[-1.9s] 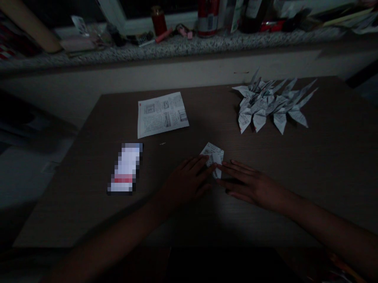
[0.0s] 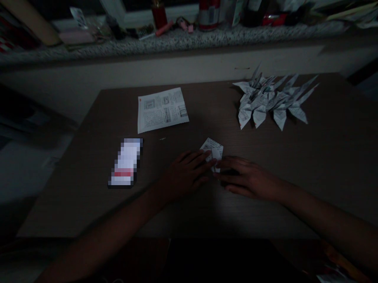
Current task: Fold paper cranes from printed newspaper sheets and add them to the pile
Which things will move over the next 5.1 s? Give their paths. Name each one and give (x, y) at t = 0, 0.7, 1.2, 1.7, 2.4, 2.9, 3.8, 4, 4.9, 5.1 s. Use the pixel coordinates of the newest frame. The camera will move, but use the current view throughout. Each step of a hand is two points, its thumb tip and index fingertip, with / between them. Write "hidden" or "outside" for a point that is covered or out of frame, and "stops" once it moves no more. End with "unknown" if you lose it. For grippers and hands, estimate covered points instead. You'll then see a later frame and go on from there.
right hand: (226, 188)/(214, 177) (224, 189)/(213, 176) (231, 191)/(218, 177) (226, 192)/(214, 178) (226, 193)/(213, 180) (224, 189)/(213, 176) (225, 191)/(213, 178) (226, 188)/(214, 177) (220, 155)/(221, 156) (219, 153)/(221, 155)

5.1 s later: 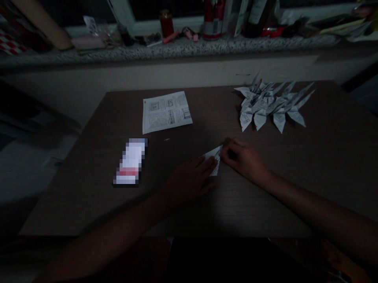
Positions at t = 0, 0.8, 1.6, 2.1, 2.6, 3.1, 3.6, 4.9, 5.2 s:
partly folded newspaper crane: (213, 160) (214, 160) (208, 154) (207, 155) (208, 150) (212, 156) (214, 158) (217, 161) (217, 164)
left hand: (217, 186)/(217, 163) (216, 184)/(217, 163) (206, 183)/(215, 165) (208, 181)/(216, 164) (207, 175)/(211, 157) (209, 176)/(213, 159) (207, 162)/(205, 144) (217, 155)/(214, 155) (216, 156)/(213, 156)
right hand: (222, 154)/(223, 155) (226, 145)/(226, 145) (223, 175)/(212, 154) (222, 173)/(212, 151) (223, 172)/(215, 157) (222, 156)/(216, 146) (219, 156)/(216, 147) (220, 155)/(216, 155) (220, 156)/(217, 157)

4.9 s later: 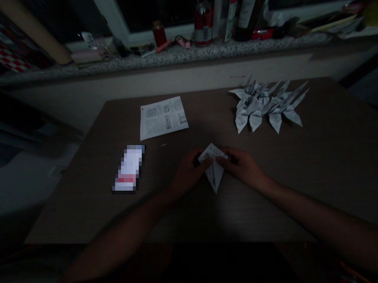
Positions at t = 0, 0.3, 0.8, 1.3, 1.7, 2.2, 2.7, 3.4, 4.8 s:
partly folded newspaper crane: (213, 164) (214, 167) (215, 168) (216, 169) (217, 169) (220, 168) (222, 170) (216, 168) (215, 171)
left hand: (213, 159)/(210, 158) (212, 160)/(209, 160) (212, 161)/(213, 153) (214, 161)/(214, 154) (213, 161)/(214, 155) (214, 161)/(216, 154) (217, 164)/(221, 157) (213, 160)/(212, 156) (215, 161)/(213, 161)
right hand: (216, 159)/(212, 159) (216, 159)/(213, 161) (217, 159)/(215, 160) (216, 162)/(216, 163) (214, 163)/(214, 161) (216, 162)/(217, 160) (217, 160)/(221, 160) (223, 157)/(215, 158) (221, 157)/(218, 162)

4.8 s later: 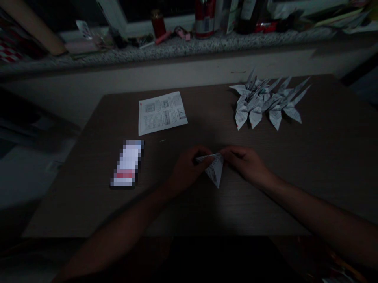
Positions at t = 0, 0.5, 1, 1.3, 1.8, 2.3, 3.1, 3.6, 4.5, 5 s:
partly folded newspaper crane: (213, 167) (212, 166) (215, 165) (214, 166) (212, 167) (212, 169) (217, 168) (215, 164) (218, 160) (217, 164)
left hand: (213, 158)/(211, 157) (212, 155)/(211, 156) (213, 157)/(214, 153) (213, 157)/(215, 154) (213, 158)/(212, 154) (214, 159)/(213, 160) (213, 156)/(214, 157) (207, 150)/(211, 153) (209, 161)/(214, 151) (213, 171)/(216, 155)
right hand: (220, 153)/(217, 159) (219, 155)/(216, 158) (222, 154)/(215, 157) (222, 154)/(215, 157) (219, 156)/(217, 162) (215, 159)/(215, 163) (217, 157)/(218, 161) (221, 153)/(220, 156) (223, 150)/(220, 151) (216, 168)/(210, 148)

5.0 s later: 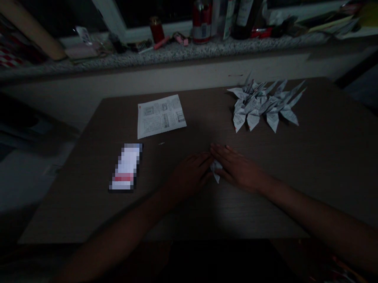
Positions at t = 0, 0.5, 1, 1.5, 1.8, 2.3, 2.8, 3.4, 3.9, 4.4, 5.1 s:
left hand: (212, 174)/(215, 158) (212, 177)/(217, 163) (211, 176)/(216, 164) (211, 171)/(213, 153) (213, 170)/(211, 151) (203, 167)/(208, 153) (203, 167)/(208, 153) (203, 168)/(213, 162) (214, 183)/(214, 161) (203, 165)/(211, 156) (203, 154)/(207, 152)
right hand: (215, 170)/(208, 150) (218, 173)/(210, 150) (221, 163)/(211, 151) (220, 164)/(220, 155) (220, 165)/(214, 151) (222, 162)/(215, 153) (229, 166)/(226, 162) (227, 178)/(223, 172) (227, 167)/(225, 167) (221, 175)/(212, 159) (218, 155)/(214, 152)

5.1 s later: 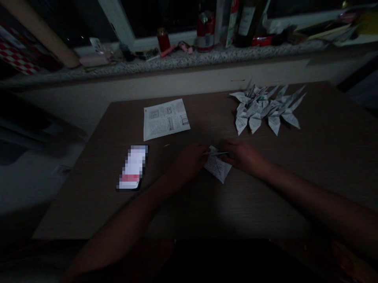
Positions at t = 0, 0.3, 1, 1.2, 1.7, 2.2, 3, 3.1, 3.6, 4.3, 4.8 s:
partly folded newspaper crane: (217, 164) (215, 156) (214, 154) (215, 154) (213, 160) (214, 160) (215, 163) (214, 163) (213, 167) stops
left hand: (207, 156)/(210, 153) (208, 152)/(209, 148) (202, 143)/(201, 137) (198, 151)/(196, 143) (209, 151)/(210, 145) (208, 153)/(208, 149) (213, 154)/(213, 151) (213, 155)/(215, 152) (211, 154)/(212, 156) (210, 156)/(208, 159) (207, 154)/(205, 157)
right hand: (221, 157)/(217, 154) (218, 152)/(213, 142) (216, 152)/(213, 138) (217, 152)/(216, 141) (215, 154)/(210, 143) (219, 153)/(216, 152) (218, 157)/(215, 153) (219, 157)/(214, 153) (220, 157)/(215, 157) (221, 156)/(220, 152) (229, 153)/(224, 160)

